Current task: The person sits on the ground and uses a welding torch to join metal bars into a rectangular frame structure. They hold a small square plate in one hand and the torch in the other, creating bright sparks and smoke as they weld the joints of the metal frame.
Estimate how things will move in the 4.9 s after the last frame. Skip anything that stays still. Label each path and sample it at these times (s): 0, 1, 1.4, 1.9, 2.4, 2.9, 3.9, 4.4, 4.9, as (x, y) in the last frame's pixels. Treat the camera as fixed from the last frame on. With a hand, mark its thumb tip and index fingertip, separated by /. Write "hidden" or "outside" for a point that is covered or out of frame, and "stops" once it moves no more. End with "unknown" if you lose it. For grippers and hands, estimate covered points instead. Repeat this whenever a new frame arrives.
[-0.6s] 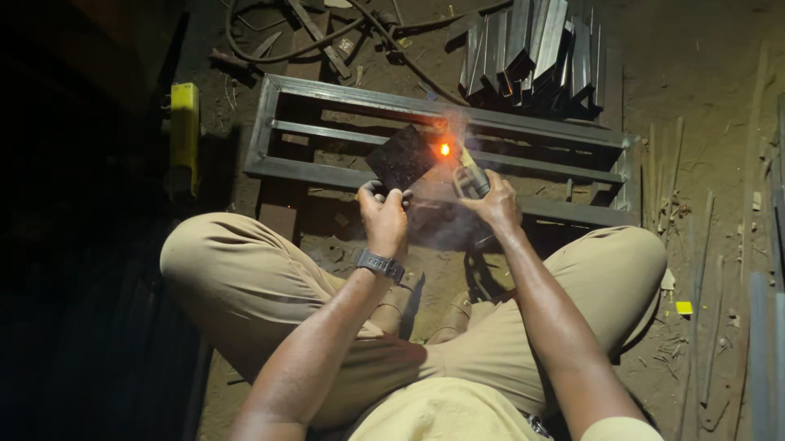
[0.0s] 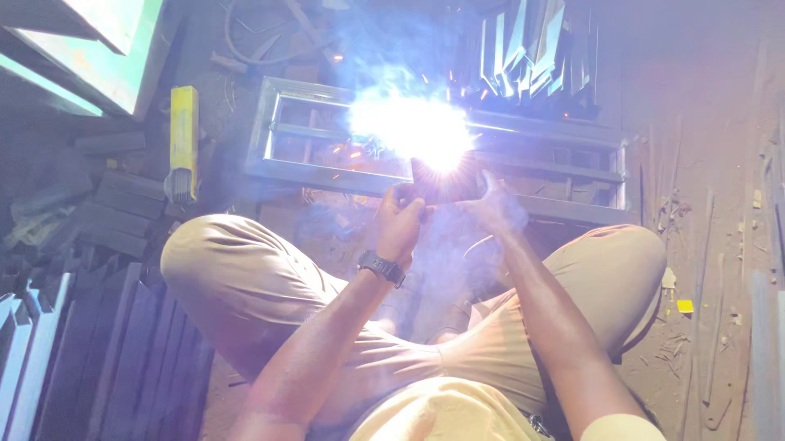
dark square welding glass: (445, 179) (411, 159) (442, 173) (456, 194) (457, 196) (344, 84) (443, 194) (463, 211) (395, 174)
yellow welding electrode holder: (482, 181) (473, 194) (473, 206) (472, 203) (471, 200) (470, 197) (478, 212) (476, 205) (474, 198)
left hand: (421, 205)/(416, 186) (402, 191)/(390, 176) (411, 195)/(409, 170) (427, 210)/(429, 192) (427, 213)/(430, 196) (323, 97)/(322, 89) (414, 212)/(412, 193) (429, 225)/(431, 204) (393, 204)/(383, 191)
right hand: (454, 206)/(489, 168) (465, 223)/(493, 196) (460, 227)/(487, 197) (458, 226)/(488, 198) (459, 224)/(482, 199) (458, 224)/(487, 197) (458, 229)/(484, 199) (472, 222)/(484, 196) (461, 224)/(490, 199)

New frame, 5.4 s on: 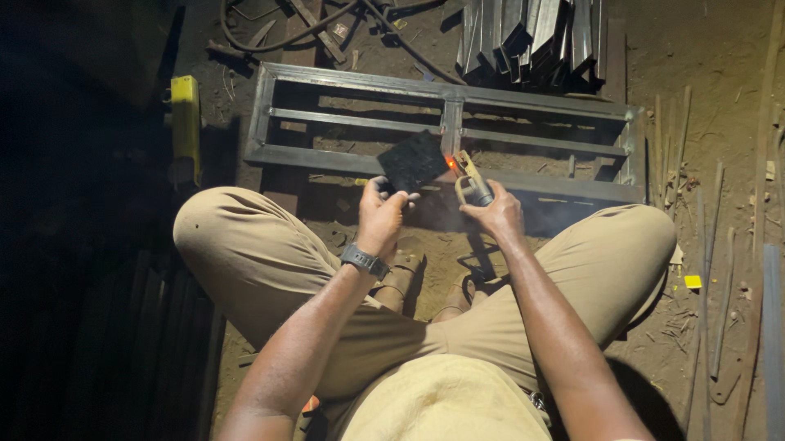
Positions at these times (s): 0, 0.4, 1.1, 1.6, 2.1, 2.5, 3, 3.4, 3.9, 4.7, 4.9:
dark square welding glass: (412, 162) (463, 192) (396, 159) (435, 173) (458, 190) (405, 159) (403, 159) (465, 196) (439, 176) (450, 181) (462, 191)
yellow welding electrode holder: (473, 180) (475, 180) (477, 181) (478, 184) (479, 180) (479, 178) (476, 182) (479, 179) (482, 175) (487, 189) (485, 188)
left hand: (404, 194)/(397, 178) (433, 215)/(434, 193) (397, 190)/(387, 177) (416, 201)/(410, 184) (430, 214)/(431, 193) (403, 192)/(392, 177) (401, 192)/(391, 179) (434, 215)/(437, 199) (417, 202)/(412, 185) (424, 205)/(421, 188) (432, 214)/(434, 198)
right hand: (461, 209)/(489, 181) (469, 200)/(486, 180) (464, 208)/(492, 181) (463, 209)/(490, 183) (470, 213)/(492, 180) (468, 206)/(497, 179) (466, 209)/(494, 183) (480, 202)/(493, 186) (473, 201)/(498, 178) (473, 202)/(492, 183) (488, 195)/(494, 185)

